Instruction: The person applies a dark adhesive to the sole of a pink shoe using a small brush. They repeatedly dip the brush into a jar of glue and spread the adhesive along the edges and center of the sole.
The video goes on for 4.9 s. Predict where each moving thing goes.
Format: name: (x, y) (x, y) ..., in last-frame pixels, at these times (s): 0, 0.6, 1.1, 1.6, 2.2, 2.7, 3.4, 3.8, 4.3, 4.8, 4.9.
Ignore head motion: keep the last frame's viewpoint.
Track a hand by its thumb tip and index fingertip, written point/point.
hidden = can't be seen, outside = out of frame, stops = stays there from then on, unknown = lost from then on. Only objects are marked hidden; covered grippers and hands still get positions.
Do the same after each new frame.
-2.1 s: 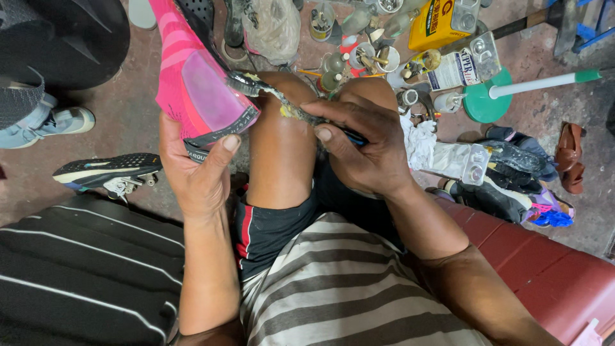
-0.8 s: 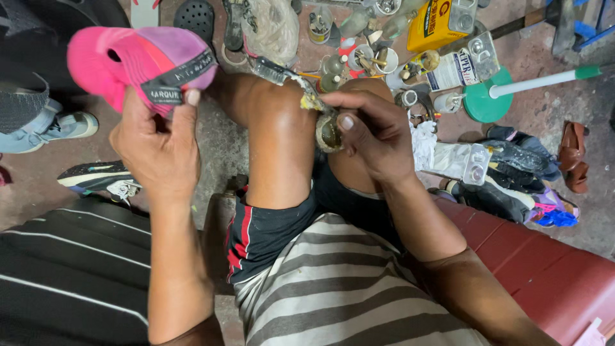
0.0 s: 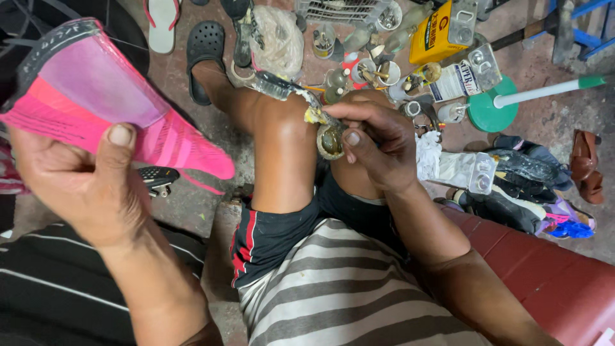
pink shoe: (111, 108) (174, 133) (181, 126) (204, 131) (231, 146) (231, 143) (231, 148) (225, 147) (219, 143) stops
small glue brush: (313, 110) (300, 114) (286, 121) (281, 121) (279, 109) (273, 100) (289, 107) (295, 97) (283, 107) (280, 117) (281, 121)
left hand: (123, 125)/(63, 87) (207, 165)/(152, 130) (218, 161)/(165, 129) (209, 158)/(165, 116) (181, 149)/(182, 96) (174, 147)/(183, 96) (171, 155)/(180, 99) (182, 155)/(180, 101) (198, 144)/(178, 98) (187, 132)/(179, 88) (185, 130)/(177, 90)
right hand: (347, 133)/(333, 109) (332, 140)/(319, 109) (314, 147)/(307, 116) (307, 147)/(302, 118) (308, 139)/(300, 107) (304, 128)/(294, 99) (316, 133)/(303, 103) (321, 119)/(313, 89) (305, 133)/(301, 100) (303, 139)/(298, 110) (304, 141)/(299, 114)

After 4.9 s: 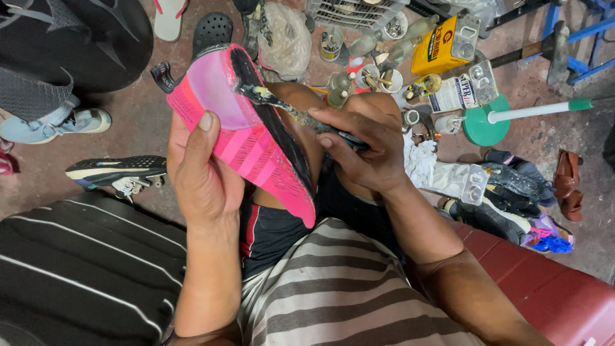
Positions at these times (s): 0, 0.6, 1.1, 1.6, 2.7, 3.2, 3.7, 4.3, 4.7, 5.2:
pink shoe: (244, 131) (234, 123) (202, 112) (178, 127) (253, 128) (258, 136) (253, 142) (246, 136) (244, 134) (241, 141)
small glue brush: (302, 116) (297, 131) (361, 121) (358, 139) (340, 161) (325, 125) (320, 121) (315, 157) (319, 154) (314, 186)
left hand: (209, 117)/(204, 77) (184, 105)/(190, 71) (160, 110)/(148, 80) (166, 144)/(102, 123) (227, 119)/(221, 74) (236, 125)/(229, 80) (233, 129)/(228, 83) (221, 128)/(219, 85) (212, 129)/(215, 81) (199, 132)/(216, 90)
right hand: (322, 138)/(321, 111) (319, 149)/(314, 123) (383, 136)/(377, 119) (362, 146)/(373, 142) (364, 171)/(355, 153) (343, 143)/(339, 119) (339, 134)/(334, 112) (335, 162)/(325, 145) (340, 165)/(331, 145) (335, 182)/(320, 165)

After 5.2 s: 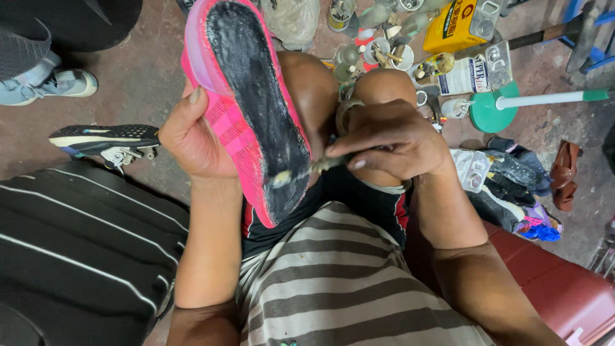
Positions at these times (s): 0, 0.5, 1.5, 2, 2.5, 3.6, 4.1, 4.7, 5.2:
pink shoe: (245, 108) (229, 98) (190, 87) (204, 76) (225, 89) (253, 94) (257, 98) (258, 100) (260, 104)
small glue brush: (325, 164) (307, 151) (381, 121) (400, 139) (419, 155) (335, 161) (335, 153) (343, 142) (333, 148)
left hand: (196, 93)/(217, 42) (173, 81)/(194, 46) (152, 88)/(135, 52) (164, 41)/(137, 45) (167, 54)/(154, 36) (191, 36)/(187, 18) (197, 46)/(193, 25) (220, 66)/(204, 41) (221, 70)/(211, 48)
right hand: (348, 161)/(335, 142) (334, 157)/(322, 137) (390, 130)/(400, 126) (365, 114)/(373, 112) (439, 147)/(423, 137) (351, 172)/(350, 151) (351, 165)/(350, 144) (358, 155)/(359, 134) (351, 158)/(351, 138)

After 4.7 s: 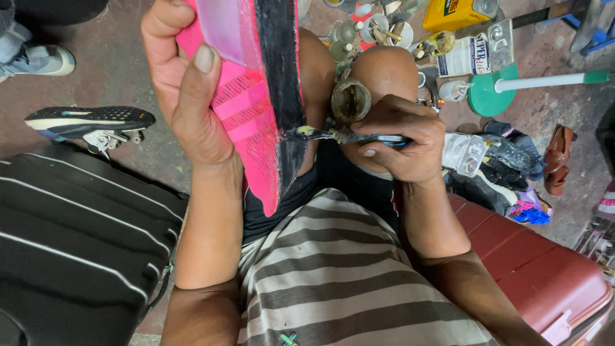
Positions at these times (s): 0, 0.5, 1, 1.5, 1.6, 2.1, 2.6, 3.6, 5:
pink shoe: (252, 91) (254, 96) (241, 90) (236, 82) (236, 83) (235, 83) (233, 84) (166, 67) (232, 82)
small glue brush: (341, 136) (330, 143) (324, 151) (318, 158) (316, 163) (317, 158) (316, 127) (383, 111) (328, 141)
left hand: (209, 53)/(191, 23) (211, 58)/(199, 32) (173, 29)/(173, 17) (168, 26)/(167, 13) (163, 18)/(166, 11) (165, 22)/(174, 14) (165, 26)/(169, 18) (112, 57)/(93, 44) (171, 49)/(157, 14)
right hand: (356, 150)/(358, 128) (349, 154)/(349, 132) (341, 165)/(340, 142) (338, 166)/(336, 149) (338, 171)/(335, 153) (334, 166)/(328, 146) (336, 139)/(333, 119) (394, 118)/(395, 111) (351, 153)/(344, 131)

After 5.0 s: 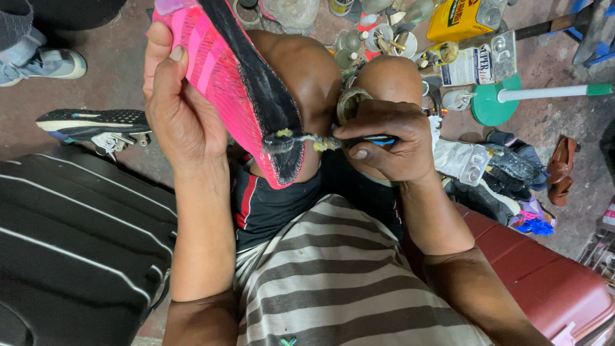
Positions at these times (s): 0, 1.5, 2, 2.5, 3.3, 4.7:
pink shoe: (235, 86) (200, 87) (228, 77) (237, 72) (213, 62) (240, 97)
small glue brush: (329, 143) (406, 123) (334, 130) (324, 111) (397, 123) (359, 141)
left hand: (178, 55)/(165, 22) (163, 49)/(156, 33) (201, 47)/(197, 24) (206, 48)/(203, 32) (167, 48)/(161, 23) (208, 71)/(204, 55)
right hand: (351, 155)/(344, 134) (426, 130)/(423, 116) (367, 149)/(355, 120) (349, 131)/(344, 103) (406, 140)/(416, 119) (376, 151)/(377, 131)

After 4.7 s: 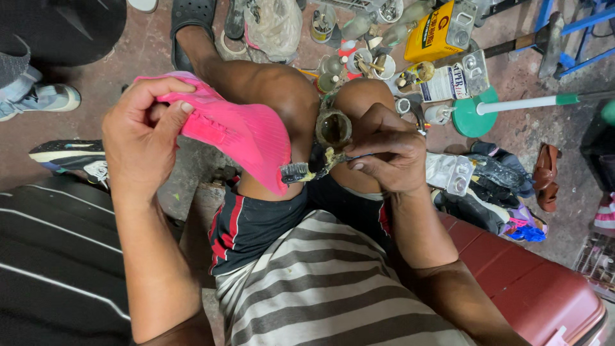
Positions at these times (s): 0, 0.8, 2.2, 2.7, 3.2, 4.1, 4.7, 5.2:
pink shoe: (221, 125) (202, 115) (206, 123) (201, 123) (206, 125) (210, 119) (225, 129) (144, 86)
small glue brush: (333, 161) (362, 162) (345, 158) (349, 167) (345, 153) (345, 161) (357, 153) (371, 133)
left hand: (190, 103)/(185, 89) (161, 89)/(154, 79) (155, 93)/(156, 100) (144, 101)/(143, 103) (150, 99)/(151, 104) (149, 96)/(149, 94) (185, 96)/(177, 87) (152, 105)/(160, 111)
right hand: (350, 170)/(350, 151) (371, 168)/(376, 151) (362, 166)/(362, 150) (368, 170)/(368, 154) (366, 161)/(365, 146) (364, 169)/(362, 152) (377, 166)/(371, 146) (401, 149)/(388, 134)

